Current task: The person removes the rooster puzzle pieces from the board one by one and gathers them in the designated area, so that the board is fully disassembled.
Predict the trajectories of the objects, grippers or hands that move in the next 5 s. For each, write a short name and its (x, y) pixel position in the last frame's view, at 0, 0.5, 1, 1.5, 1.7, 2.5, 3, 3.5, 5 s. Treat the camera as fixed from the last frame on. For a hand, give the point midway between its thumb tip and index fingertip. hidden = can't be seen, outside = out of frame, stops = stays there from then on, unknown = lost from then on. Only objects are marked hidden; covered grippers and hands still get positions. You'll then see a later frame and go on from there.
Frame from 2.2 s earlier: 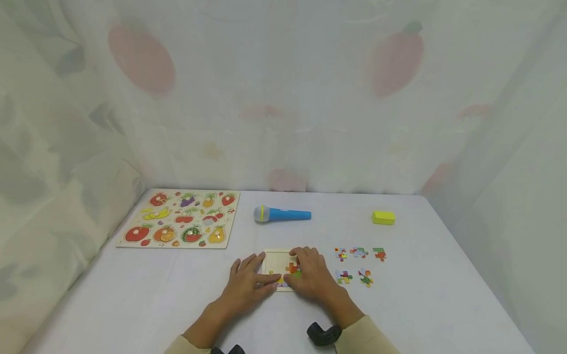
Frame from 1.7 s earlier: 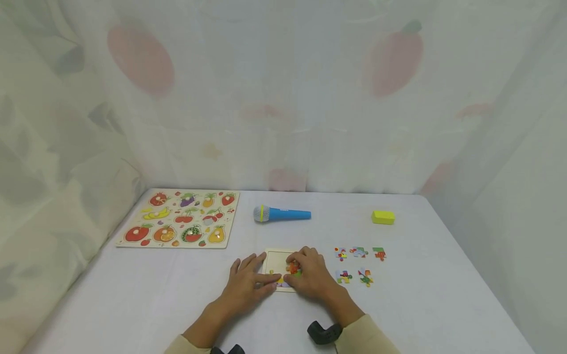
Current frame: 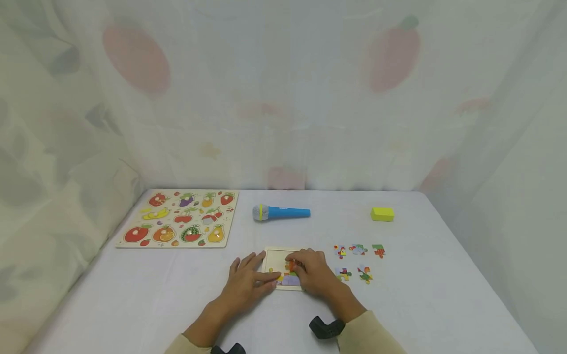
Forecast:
orange jigsaw piece: (292, 265) (293, 266) (293, 266) (293, 267) (293, 266) (292, 265) (295, 252) (321, 246) (383, 270)
right hand: (283, 265) (281, 267) (281, 270) (282, 268) (282, 264) (282, 266) (287, 253) (316, 248) (380, 271)

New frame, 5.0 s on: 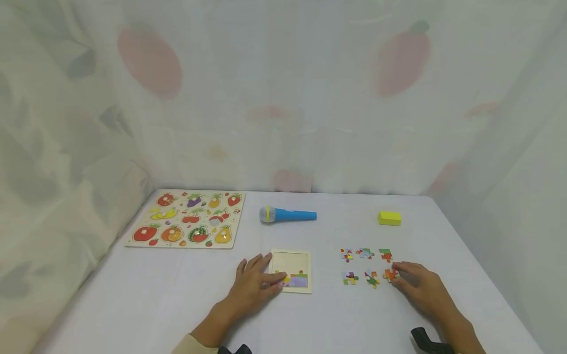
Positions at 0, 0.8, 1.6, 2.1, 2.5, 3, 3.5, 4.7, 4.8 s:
right hand: (387, 275) (388, 273) (363, 251) (325, 248) (302, 249) (280, 256) (276, 267) (272, 276) (273, 275)

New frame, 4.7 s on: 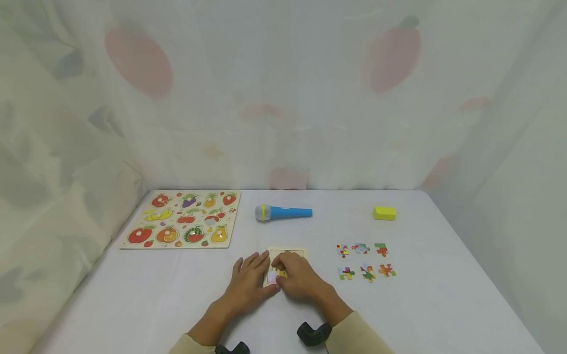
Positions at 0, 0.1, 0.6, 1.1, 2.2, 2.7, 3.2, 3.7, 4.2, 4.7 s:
purple and pink corner jigsaw piece: (272, 275) (272, 275) (272, 275) (272, 275) (274, 276) (275, 274) (284, 261) (312, 256) (344, 265) (354, 288)
right hand: (269, 274) (270, 273) (270, 275) (270, 276) (268, 273) (270, 268) (281, 252) (306, 247) (340, 257) (349, 280)

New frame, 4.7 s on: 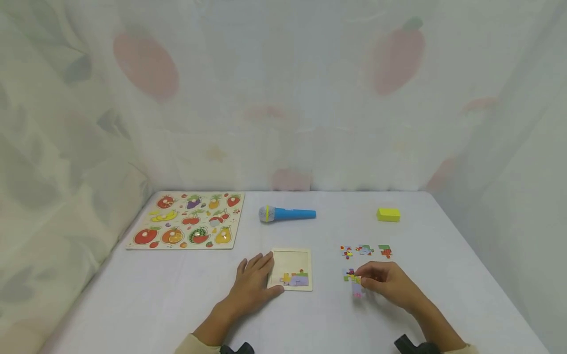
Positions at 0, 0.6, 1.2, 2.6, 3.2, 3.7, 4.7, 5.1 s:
purple and pink corner jigsaw piece: (358, 289) (358, 302) stops
right hand: (353, 281) (351, 291) (350, 268) (292, 254) (283, 271) (283, 275) (283, 282) (281, 281)

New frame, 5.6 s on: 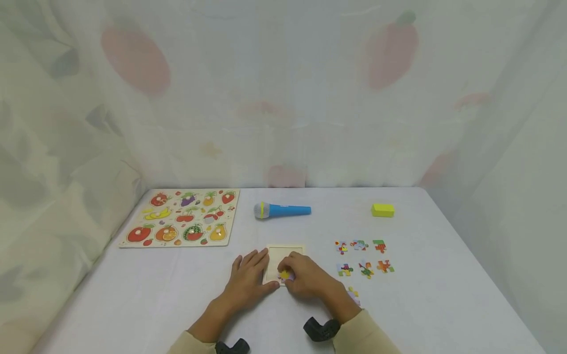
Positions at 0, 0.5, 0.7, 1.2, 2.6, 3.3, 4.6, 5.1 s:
yellow and purple jigsaw piece: (285, 275) (290, 273) (292, 267) (318, 256) (377, 288) stops
right hand: (277, 279) (285, 268) (288, 261) (316, 251) (375, 284) (370, 284) (346, 259) (308, 252)

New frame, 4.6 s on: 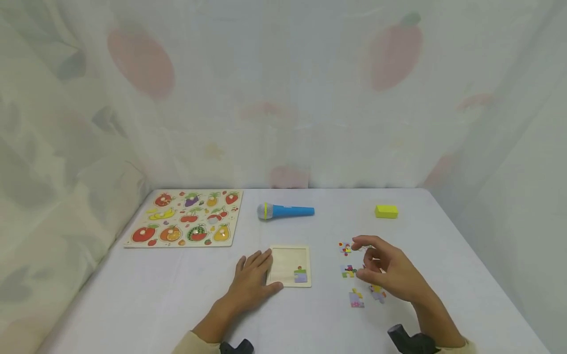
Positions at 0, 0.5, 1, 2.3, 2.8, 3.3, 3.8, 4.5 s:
green and purple corner jigsaw piece: (300, 275) (300, 275) (300, 275) (300, 275) (301, 275) (301, 276) (301, 275) (322, 263)
right hand: (350, 260) (312, 253) (294, 261) (290, 277) (290, 276) (289, 279) (288, 278) (308, 265)

